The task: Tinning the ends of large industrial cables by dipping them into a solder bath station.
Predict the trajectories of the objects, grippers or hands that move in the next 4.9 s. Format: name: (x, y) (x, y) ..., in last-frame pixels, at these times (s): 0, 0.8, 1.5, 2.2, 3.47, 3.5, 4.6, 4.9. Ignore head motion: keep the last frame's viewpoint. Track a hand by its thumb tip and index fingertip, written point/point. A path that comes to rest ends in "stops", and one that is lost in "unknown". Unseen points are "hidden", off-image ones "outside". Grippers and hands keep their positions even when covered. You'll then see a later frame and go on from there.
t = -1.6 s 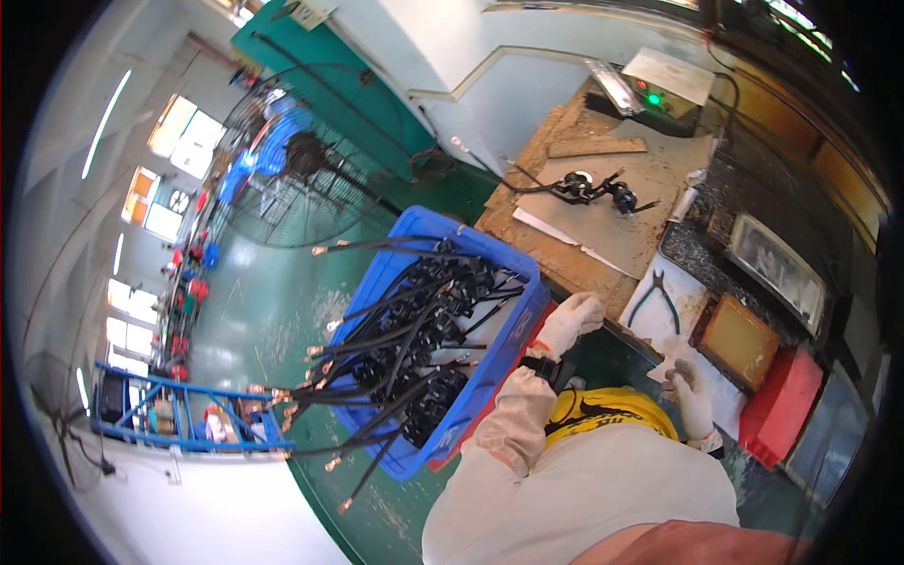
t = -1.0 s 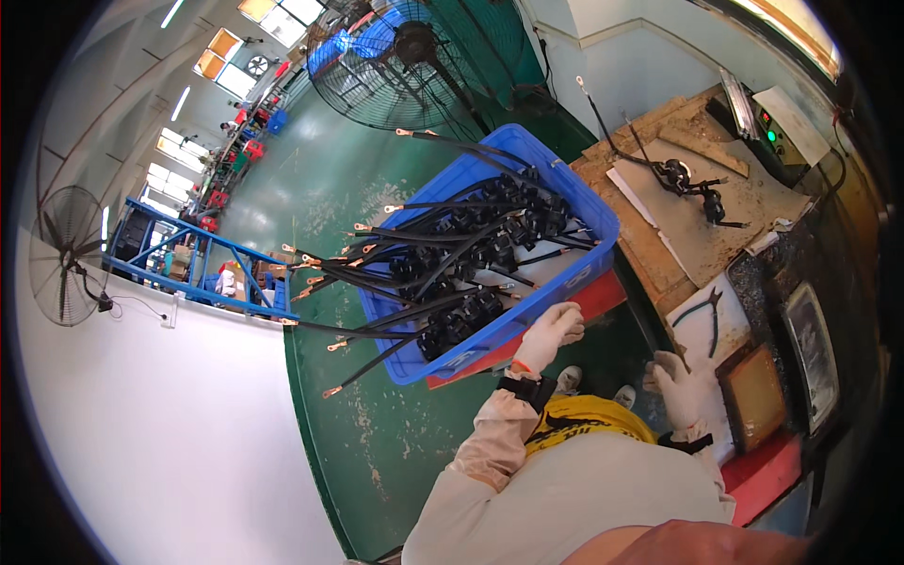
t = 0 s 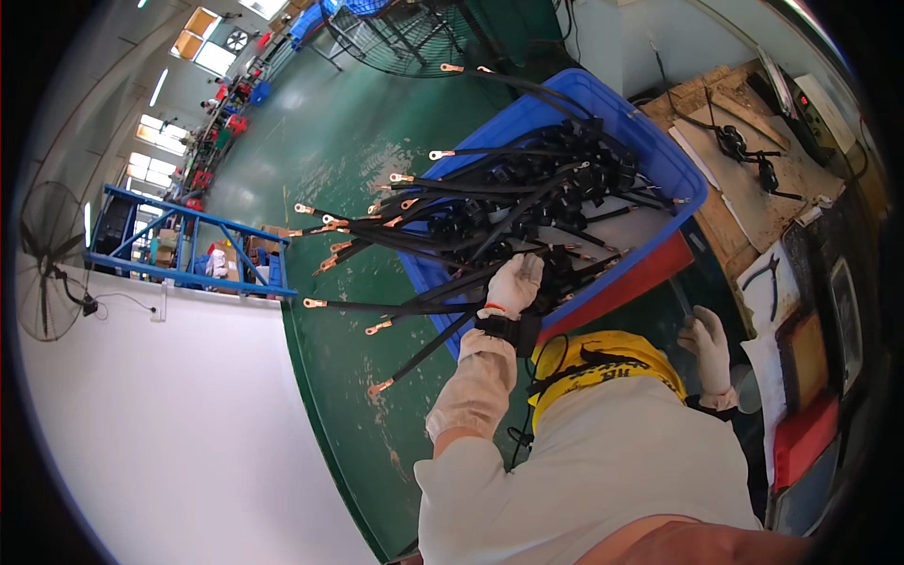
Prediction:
black cable assembly with switch body and lugs: (534, 271) (574, 170) (675, 266) (779, 336) (788, 408) (788, 409) (762, 382) (760, 379)
left hand: (516, 254)/(522, 253) (510, 177)/(540, 168) (648, 242)/(667, 257) (708, 248)/(716, 241) (757, 216)/(767, 237) (759, 219)/(770, 241) (741, 331)/(739, 321) (739, 328)/(737, 319)
right hand: (697, 322)/(694, 309) (689, 315)/(689, 299) (666, 331)/(686, 290) (758, 353)/(775, 337) (786, 427)/(792, 402) (785, 429)/(791, 405) (762, 395)/(773, 379) (760, 389)/(772, 377)

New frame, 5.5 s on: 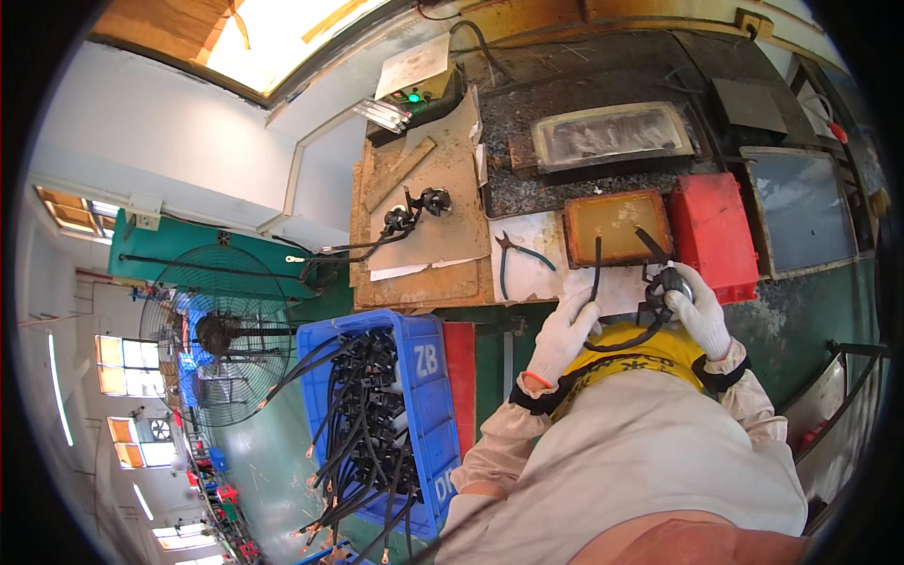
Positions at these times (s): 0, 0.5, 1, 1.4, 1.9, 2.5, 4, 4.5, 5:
black cable assembly with switch body and lugs: (661, 291) (682, 227) (679, 203) (674, 200) stops
left hand: (594, 309)/(593, 294) (607, 251)/(591, 240) (623, 232)/(606, 211) (616, 219)/(600, 200) (608, 206)/(603, 194) (605, 202)/(604, 197) (601, 199)/(603, 194) (603, 200)/(600, 194) (608, 212)/(602, 205)
right hand: (672, 296)/(671, 265) (692, 234)/(693, 204) (692, 204)/(689, 185) (685, 194)/(683, 178) stops

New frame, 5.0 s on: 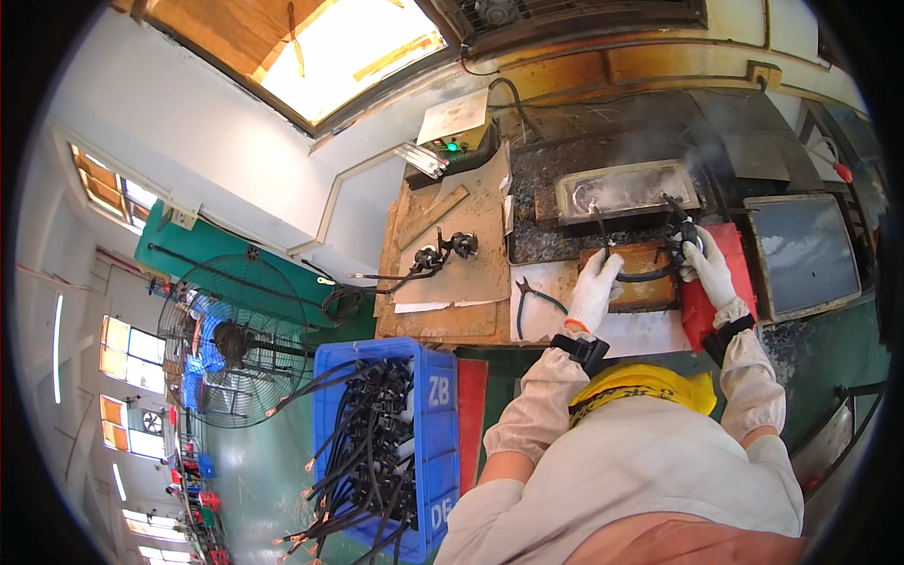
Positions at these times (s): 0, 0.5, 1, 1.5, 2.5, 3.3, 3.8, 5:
black cable assembly with switch body and lugs: (682, 243) (683, 245) (695, 240) (682, 249) (516, 282) (482, 278) (483, 273) (495, 257)
left hand: (618, 258)/(614, 252) (622, 263)/(617, 255) (627, 262)/(609, 245) (652, 262)/(643, 236) (511, 288)/(503, 280) (479, 283)/(473, 276) (478, 281)/(460, 281) (493, 446)/(490, 439)
right hand: (688, 245)/(686, 230) (692, 248)/(691, 229) (699, 255)/(699, 229) (679, 271)/(687, 241) (612, 320)/(617, 295) (656, 366)/(661, 350) (655, 361)/(658, 343) (594, 361)/(583, 358)

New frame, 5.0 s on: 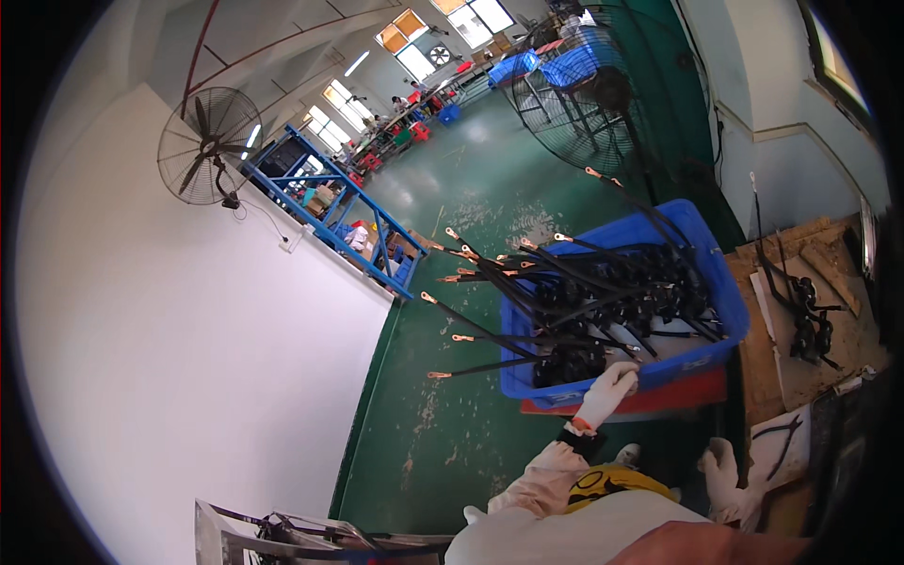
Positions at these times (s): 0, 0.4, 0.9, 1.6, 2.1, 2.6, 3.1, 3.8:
black cable assembly with switch body and lugs: (568, 353) (568, 353) (568, 353) (568, 353) (582, 344) (587, 334) (582, 340) (582, 354)
left hand: (631, 376)/(636, 369) (635, 362)/(637, 351) (570, 387)/(572, 374) (538, 343)/(541, 331) (567, 328)/(574, 329) (587, 324)/(593, 332) (566, 327)/(579, 325) (575, 289)/(588, 291)
right hand: (710, 454)/(712, 441) (719, 403)/(723, 383) (684, 399)/(692, 376) (674, 368)/(680, 353) (678, 367)/(683, 352) (671, 368)/(672, 351) stops

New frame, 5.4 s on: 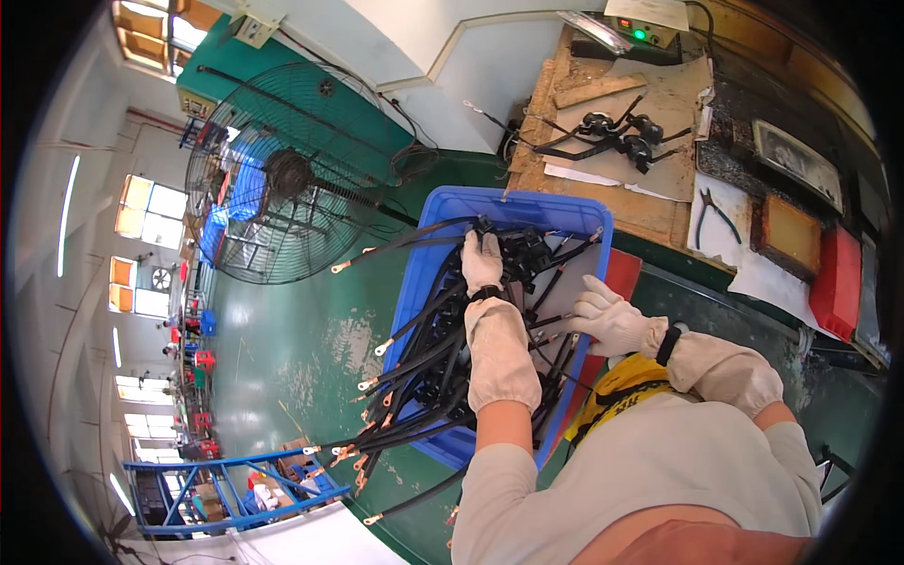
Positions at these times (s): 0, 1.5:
black cable assembly with switch body and lugs: (508, 257) (704, 254)
left hand: (465, 233)/(474, 230) (591, 290)/(592, 269)
right hand: (595, 348)/(576, 330) (684, 294)/(688, 258)

